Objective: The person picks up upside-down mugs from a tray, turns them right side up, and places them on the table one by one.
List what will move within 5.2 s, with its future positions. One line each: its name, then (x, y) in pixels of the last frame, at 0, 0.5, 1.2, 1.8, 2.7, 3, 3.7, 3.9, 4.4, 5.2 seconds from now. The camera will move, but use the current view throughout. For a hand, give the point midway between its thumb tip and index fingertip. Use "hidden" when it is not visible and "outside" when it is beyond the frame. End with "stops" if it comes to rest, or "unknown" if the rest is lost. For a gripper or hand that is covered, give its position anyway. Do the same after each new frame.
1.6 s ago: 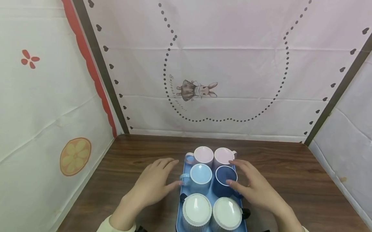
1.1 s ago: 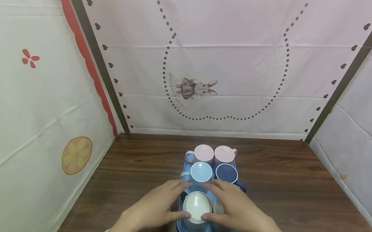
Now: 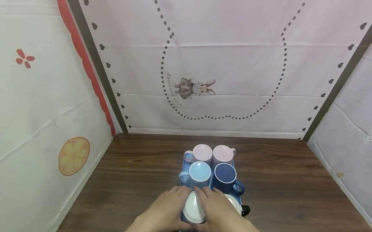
white ribbed mug with black handle: (195, 209) (194, 209) (194, 202) (196, 188) (198, 184) (196, 184) (197, 185) (199, 185) (198, 186) (218, 175)
left hand: (188, 208) (187, 209) (188, 198) (179, 181) (185, 173) (187, 173) (190, 179) (191, 180) (191, 181) (177, 196)
right hand: (187, 206) (184, 206) (185, 200) (192, 186) (198, 187) (200, 185) (211, 183) (209, 185) (209, 187) (230, 177)

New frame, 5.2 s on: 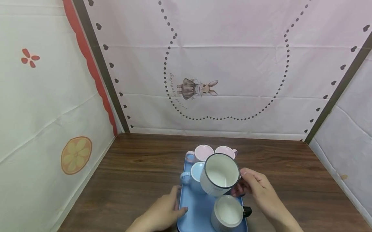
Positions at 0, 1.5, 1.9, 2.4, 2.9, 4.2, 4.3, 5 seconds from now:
white ribbed mug with black handle: (220, 175) (277, 143) stops
left hand: (178, 196) (174, 195) (174, 195) (174, 195) (173, 196) (174, 194) (174, 192) (200, 200)
right hand: (232, 177) (280, 149) (281, 150) (279, 149) (279, 151) (272, 162) (263, 168) (231, 200)

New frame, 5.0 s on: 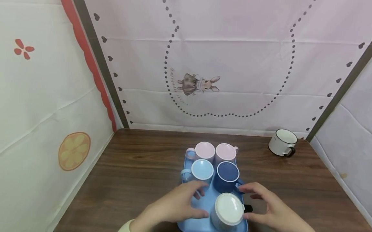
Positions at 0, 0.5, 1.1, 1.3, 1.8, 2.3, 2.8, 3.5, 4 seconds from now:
white ribbed mug with black handle: (227, 211) (228, 211) (227, 210) (227, 210) (226, 204) (223, 187) (223, 184) (222, 185) (219, 184)
left hand: (201, 198) (221, 212) (217, 213) (218, 212) (218, 205) (218, 187) (218, 183) (219, 184) (215, 184)
right hand: (233, 199) (220, 207) (216, 207) (215, 207) (215, 202) (217, 185) (217, 181) stops

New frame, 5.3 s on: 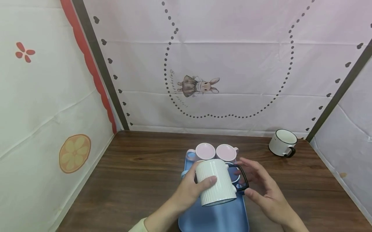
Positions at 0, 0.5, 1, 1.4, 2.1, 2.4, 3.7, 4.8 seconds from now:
white ribbed mug with black handle: (216, 182) (215, 185) (218, 190) (221, 187) (233, 184) (243, 179) (267, 148) (262, 144)
left hand: (206, 169) (205, 169) (206, 173) (206, 179) (206, 174) (185, 169) (177, 179) (177, 180)
right hand: (233, 174) (229, 193) (231, 197) (237, 191) (247, 183) (257, 178) (275, 153) (264, 149)

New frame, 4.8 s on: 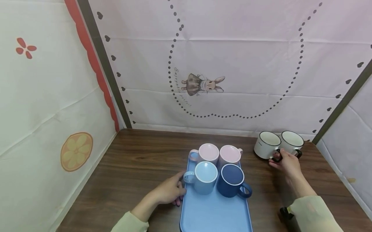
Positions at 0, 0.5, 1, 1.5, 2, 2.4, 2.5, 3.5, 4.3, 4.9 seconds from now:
dark blue mug: (231, 180) (231, 180) (231, 180) (231, 180) (231, 180) (231, 180) (231, 180) (231, 180) (231, 180) (237, 184)
left hand: (179, 180) (179, 180) (179, 180) (179, 180) (179, 179) (179, 177) (178, 176) (202, 169) (230, 191) (230, 193)
right hand: (269, 151) (269, 151) (268, 150) (274, 150) (270, 154) (259, 158) (255, 160) (239, 178) (238, 185) (237, 187)

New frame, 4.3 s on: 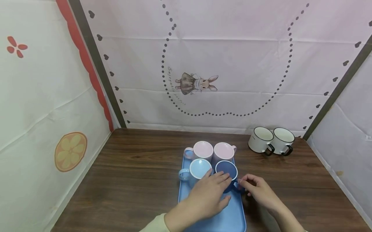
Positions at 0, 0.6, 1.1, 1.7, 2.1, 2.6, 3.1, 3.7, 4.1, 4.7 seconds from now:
dark blue mug: (226, 176) (226, 176) (228, 176) (231, 175) (227, 180) (225, 178) (222, 170) (227, 167) (226, 170) (229, 173)
left hand: (223, 186) (223, 188) (224, 182) (223, 170) (222, 175) (216, 174) (213, 165) (210, 162) (211, 166) (208, 166)
right hand: (231, 181) (230, 183) (234, 184) (242, 183) (238, 182) (230, 172) (236, 162) (225, 163) (224, 165) (221, 164)

